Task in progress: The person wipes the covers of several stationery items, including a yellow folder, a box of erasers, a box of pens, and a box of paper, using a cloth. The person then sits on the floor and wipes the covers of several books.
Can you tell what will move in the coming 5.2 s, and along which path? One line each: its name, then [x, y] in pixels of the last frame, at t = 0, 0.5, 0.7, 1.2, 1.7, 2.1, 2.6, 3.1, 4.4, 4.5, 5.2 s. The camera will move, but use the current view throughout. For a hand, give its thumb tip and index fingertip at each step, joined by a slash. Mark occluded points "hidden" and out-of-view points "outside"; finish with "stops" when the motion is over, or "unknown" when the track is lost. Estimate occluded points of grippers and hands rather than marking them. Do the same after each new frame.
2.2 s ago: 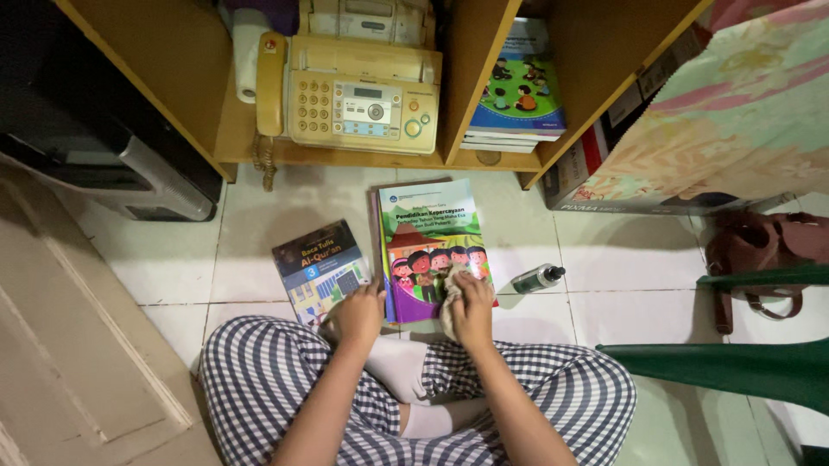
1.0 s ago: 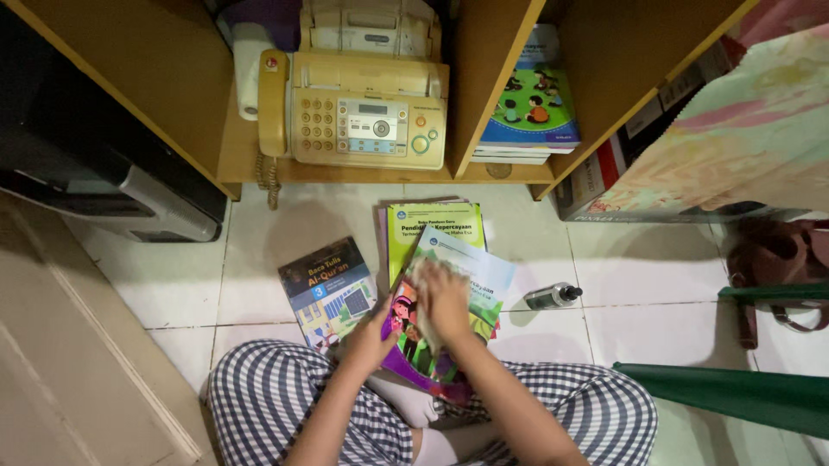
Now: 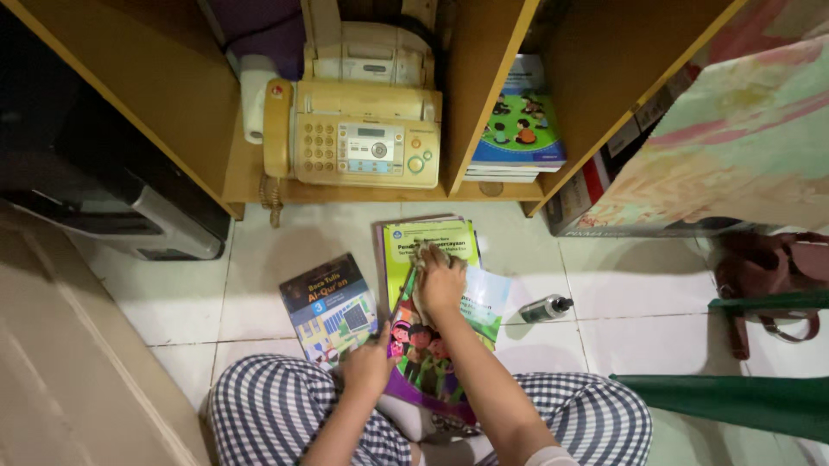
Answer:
off-white cleaning cloth: [426, 268] [449, 317] [459, 287] [457, 324] [469, 276] [454, 347] [460, 328] [424, 326] [416, 378] [408, 381] [481, 289]
left hand: [398, 359]/[386, 321] [424, 378]/[403, 319] [424, 380]/[403, 320] [424, 374]/[406, 321] [431, 372]/[408, 320] [426, 373]/[413, 319] [393, 355]/[387, 324] [389, 358]/[391, 329] [400, 351]/[394, 325] [396, 347]/[387, 323] [398, 347]/[383, 336]
right hand: [421, 269]/[423, 252] [441, 338]/[435, 311] [459, 283]/[460, 265] [439, 342]/[454, 315] [462, 280]/[478, 260] [436, 374]/[448, 338] [447, 348]/[460, 318] [428, 344]/[419, 319] [421, 403]/[405, 381] [419, 405]/[402, 385] [483, 294]/[481, 275]

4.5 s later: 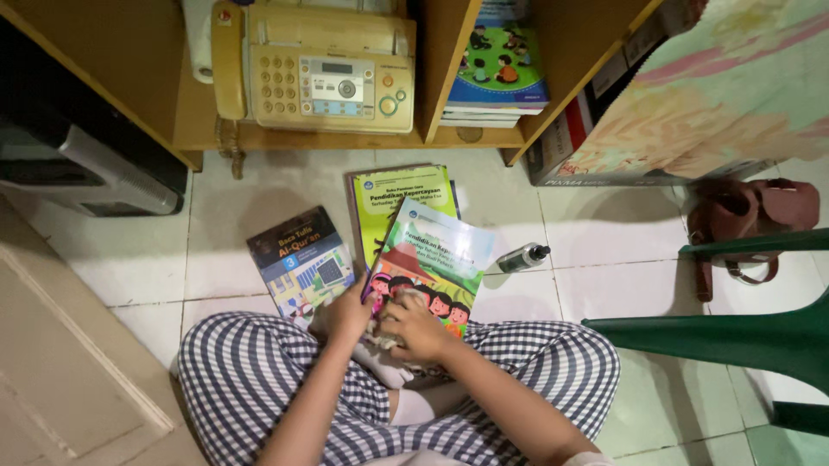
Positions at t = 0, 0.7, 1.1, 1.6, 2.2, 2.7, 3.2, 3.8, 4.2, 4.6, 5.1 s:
light blue and purple textbook with cartoon children: [426, 280] [422, 282] [431, 285] [424, 277] [429, 273] [399, 245] [400, 254] [408, 270] [413, 260] [415, 259] [399, 281]
off-white cleaning cloth: [387, 329] [467, 244] [399, 287] [435, 223] [414, 312] [464, 301] [469, 300] [441, 282] [386, 268] [421, 212] [403, 235]
left hand: [377, 296]/[369, 272] [379, 296]/[364, 285] [381, 294]/[369, 290] [382, 294]/[366, 292] [385, 290]/[371, 288] [373, 272]/[361, 265] [433, 307]/[425, 306] [370, 280]/[355, 265] [368, 276]/[359, 243] [384, 285]/[367, 247] [372, 273]/[358, 250]
right hand: [397, 352]/[381, 333] [468, 250]/[468, 230] [397, 303]/[395, 288] [441, 213]/[449, 201] [415, 316]/[422, 292] [477, 281]/[484, 274] [488, 282]/[491, 274] [444, 278]/[447, 262] [381, 282]/[375, 260] [417, 225]/[422, 205] [395, 252]/[399, 229]

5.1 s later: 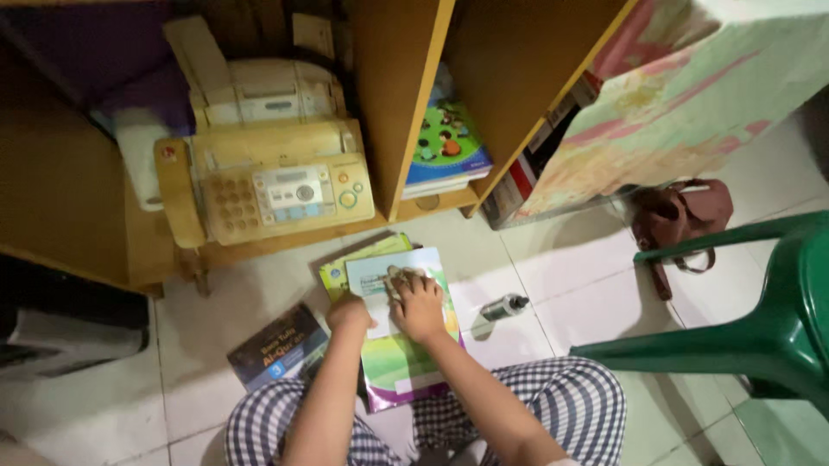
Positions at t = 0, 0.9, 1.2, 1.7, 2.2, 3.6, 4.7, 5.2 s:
light blue and purple textbook with cartoon children: [403, 326] [421, 302] [420, 298] [420, 299] [419, 302] [421, 303] [417, 304] [425, 304]
off-white cleaning cloth: [400, 285] [435, 287] [395, 329] [431, 299] [455, 294] [408, 279] [429, 248] [371, 262]
left hand: [375, 324]/[356, 304] [382, 325]/[363, 285] [374, 321]/[365, 281] [382, 321]/[363, 283] [382, 323]/[365, 285] [380, 331]/[360, 290] [381, 329]/[367, 282] [382, 331]/[369, 308]
right hand: [396, 303]/[396, 279] [426, 303]/[432, 280] [391, 346]/[391, 321] [422, 310]/[433, 289] [452, 308]/[460, 284] [405, 293]/[404, 271] [425, 256]/[434, 239] [367, 269]/[367, 260]

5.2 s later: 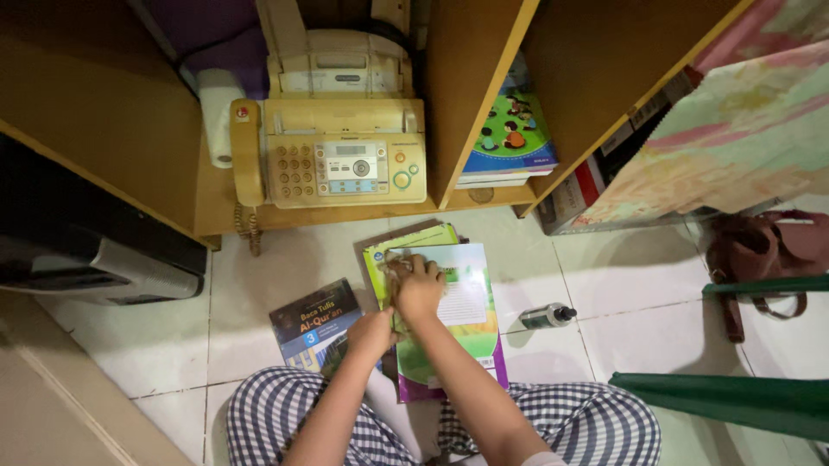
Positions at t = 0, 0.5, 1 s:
off-white cleaning cloth: [399, 271] [431, 307] [458, 251]
left hand: [400, 340]/[390, 315] [398, 331]/[394, 289] [427, 364]/[408, 296]
right hand: [393, 277]/[395, 267] [426, 324]/[428, 306] [464, 252]/[464, 237]

